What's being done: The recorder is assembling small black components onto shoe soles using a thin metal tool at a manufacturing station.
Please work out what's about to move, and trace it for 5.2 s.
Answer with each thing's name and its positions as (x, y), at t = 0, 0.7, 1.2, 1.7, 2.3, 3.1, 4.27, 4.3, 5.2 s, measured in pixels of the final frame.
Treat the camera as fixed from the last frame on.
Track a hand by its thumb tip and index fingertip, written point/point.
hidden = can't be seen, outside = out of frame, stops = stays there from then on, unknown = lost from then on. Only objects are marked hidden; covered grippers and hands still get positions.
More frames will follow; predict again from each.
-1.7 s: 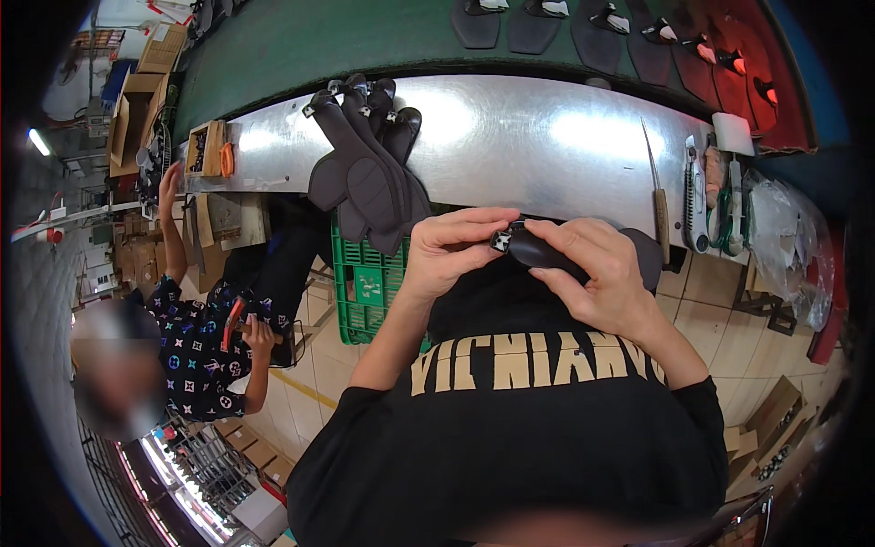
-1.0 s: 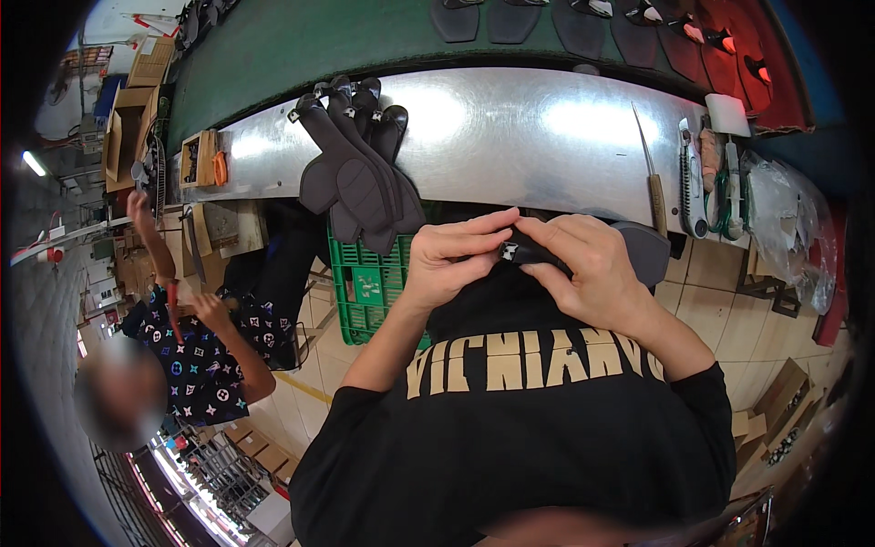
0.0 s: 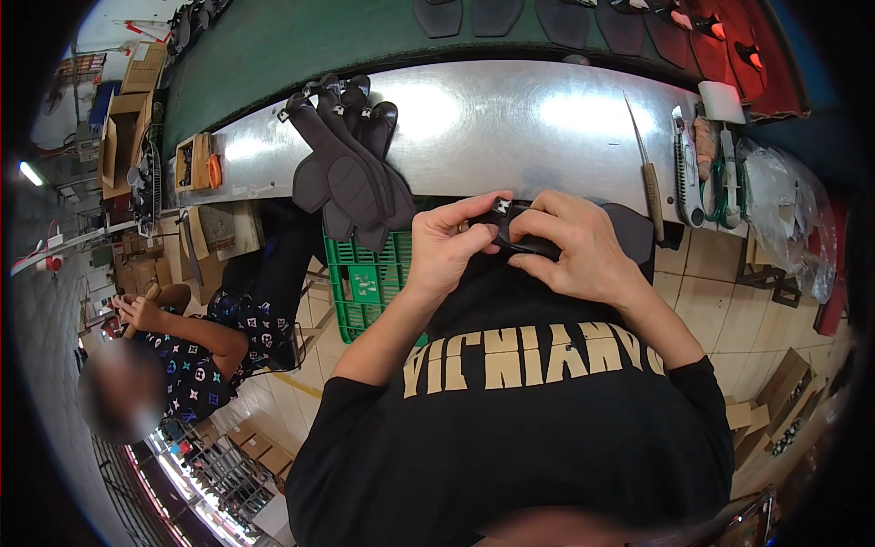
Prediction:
black heeled shoe sole: (571, 230) (559, 222) (566, 234) (565, 247) (565, 226) (514, 117) (519, 116) (515, 115) (552, 137)
thin wooden-handled metal tool: (645, 165) (645, 165) (645, 165) (645, 165) (645, 165) (519, 232) (546, 168) (542, 167) (570, 207)
left hand: (490, 228)/(499, 194) (477, 211)/(491, 181) (482, 206)/(503, 202) (494, 229)/(508, 228) (483, 234)/(490, 222) (469, 168)/(481, 173) (482, 163)/(504, 165) (479, 164)/(502, 166) (491, 173)/(520, 179)
right hand: (526, 260)/(527, 237) (525, 249)/(525, 232) (525, 239)/(539, 227) (521, 246)/(538, 237) (543, 234)/(540, 217) (532, 241)/(522, 184) (532, 191)/(534, 187) (527, 192)/(531, 187) (536, 210)/(537, 208)

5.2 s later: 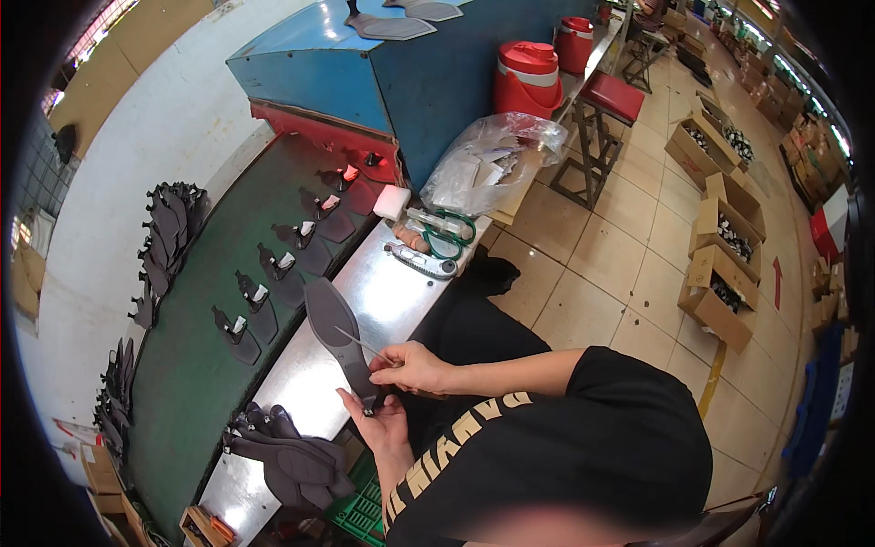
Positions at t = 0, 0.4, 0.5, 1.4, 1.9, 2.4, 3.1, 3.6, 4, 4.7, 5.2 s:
black heeled shoe sole: (342, 342) (351, 344) (362, 341) (330, 330) (316, 339) (348, 322) (331, 327) (291, 370) (295, 360) (299, 364) (297, 394)
thin wooden-handled metal tool: (384, 358) (391, 363) (399, 368) (398, 384) (374, 374) (382, 372) (378, 406) (365, 376) (360, 383) (345, 325) (377, 366)
left hand: (342, 389)/(359, 376) (356, 392)/(367, 378) (361, 389)/(374, 374) (333, 377)/(348, 368) (327, 386)/(342, 380) (292, 403)/(338, 372) (279, 406)/(318, 378) (312, 378)/(331, 375) (305, 383)/(330, 364) (337, 365)/(332, 350) (359, 371)/(325, 357)
right hand: (373, 380)/(376, 378) (387, 381)/(391, 379) (392, 383)/(397, 380) (405, 385)/(366, 356) (373, 373)/(354, 372) (376, 367)/(357, 366) (388, 396)/(374, 398) (373, 374)/(375, 374) (376, 393)/(362, 386) (360, 342)/(340, 326) (377, 364)/(357, 354)

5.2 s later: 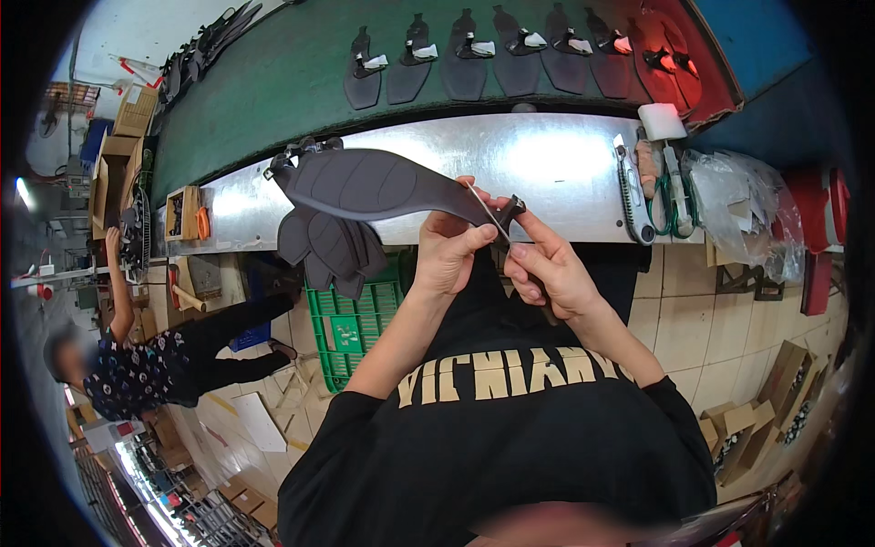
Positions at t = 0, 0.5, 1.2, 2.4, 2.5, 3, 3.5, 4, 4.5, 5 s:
black heeled shoe sole: (403, 187) (405, 174) (325, 213) (349, 215) (348, 215) hidden hidden hidden hidden hidden
thin wooden-handled metal tool: (514, 249) (523, 235) (512, 217) (525, 180) (529, 178) (543, 176) (553, 168) (576, 158) (591, 193) (596, 187)
stack of black shoe soles: (330, 230) (330, 230) (330, 230) (336, 229) (342, 231) (306, 209) (225, 216) stops
black heeled shoe sole: (362, 72) (362, 72) (362, 72) (362, 72) (362, 72) (362, 72) (362, 72) (362, 72) (346, 65) (472, 222)
left hand: (491, 232)/(470, 179) (483, 227)/(468, 181) (320, 178)/(344, 163) (347, 234)/(306, 232) (351, 237)/(311, 236) (299, 212)/(298, 200) (223, 202)/(236, 189) (349, 68)/(338, 57) (352, 71)/(342, 62) (426, 212)/(424, 189)
right hand: (516, 247)/(502, 208) (525, 227)/(500, 211) (507, 209)/(489, 196) (525, 174)/(505, 159) (528, 173)/(508, 157) (542, 166)/(524, 150) (548, 159)/(528, 149) (585, 161)/(579, 145) (582, 178)/(578, 155) (514, 210)/(503, 175)

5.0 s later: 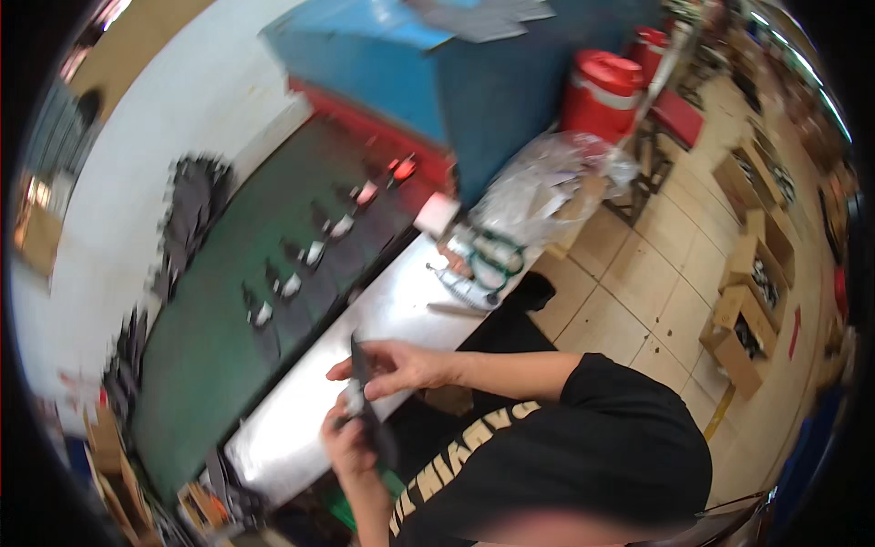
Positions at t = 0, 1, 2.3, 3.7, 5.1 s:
black heeled shoe sole: (366, 403) (381, 420) (401, 416) (410, 412) (417, 411)
left hand: (340, 416)/(330, 402) (361, 436)/(345, 420) (377, 449)/(362, 430) (378, 432)/(366, 411) (394, 431)/(394, 425)
right hand: (368, 387)/(349, 370) (403, 425)/(374, 406) (405, 430)/(374, 418) (406, 433)/(394, 423) (407, 425)/(408, 418)

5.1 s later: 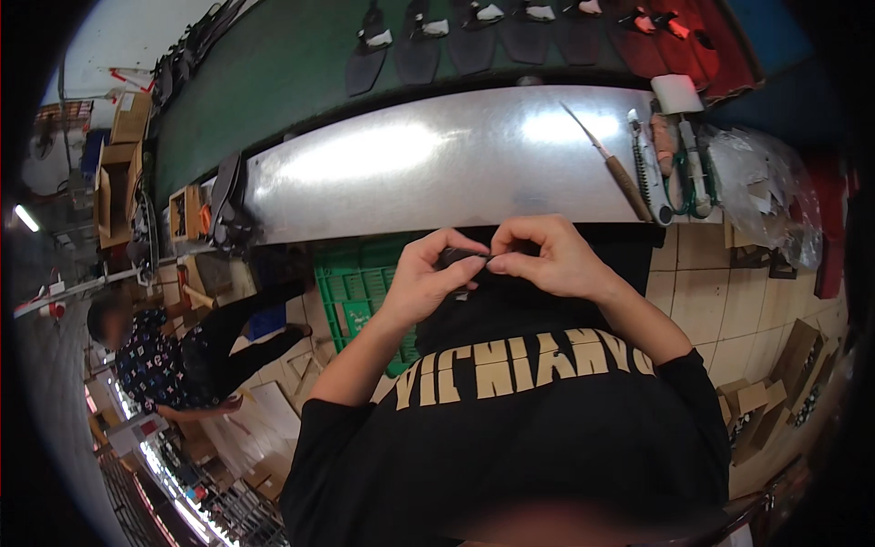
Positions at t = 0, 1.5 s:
thin wooden-handled metal tool: (608, 160) (528, 207)
black heeled shoe sole: (526, 260) (495, 148)
left hand: (476, 258)/(479, 250) (442, 194)/(460, 201)
right hand: (500, 264)/(504, 256) (501, 219)/(496, 215)

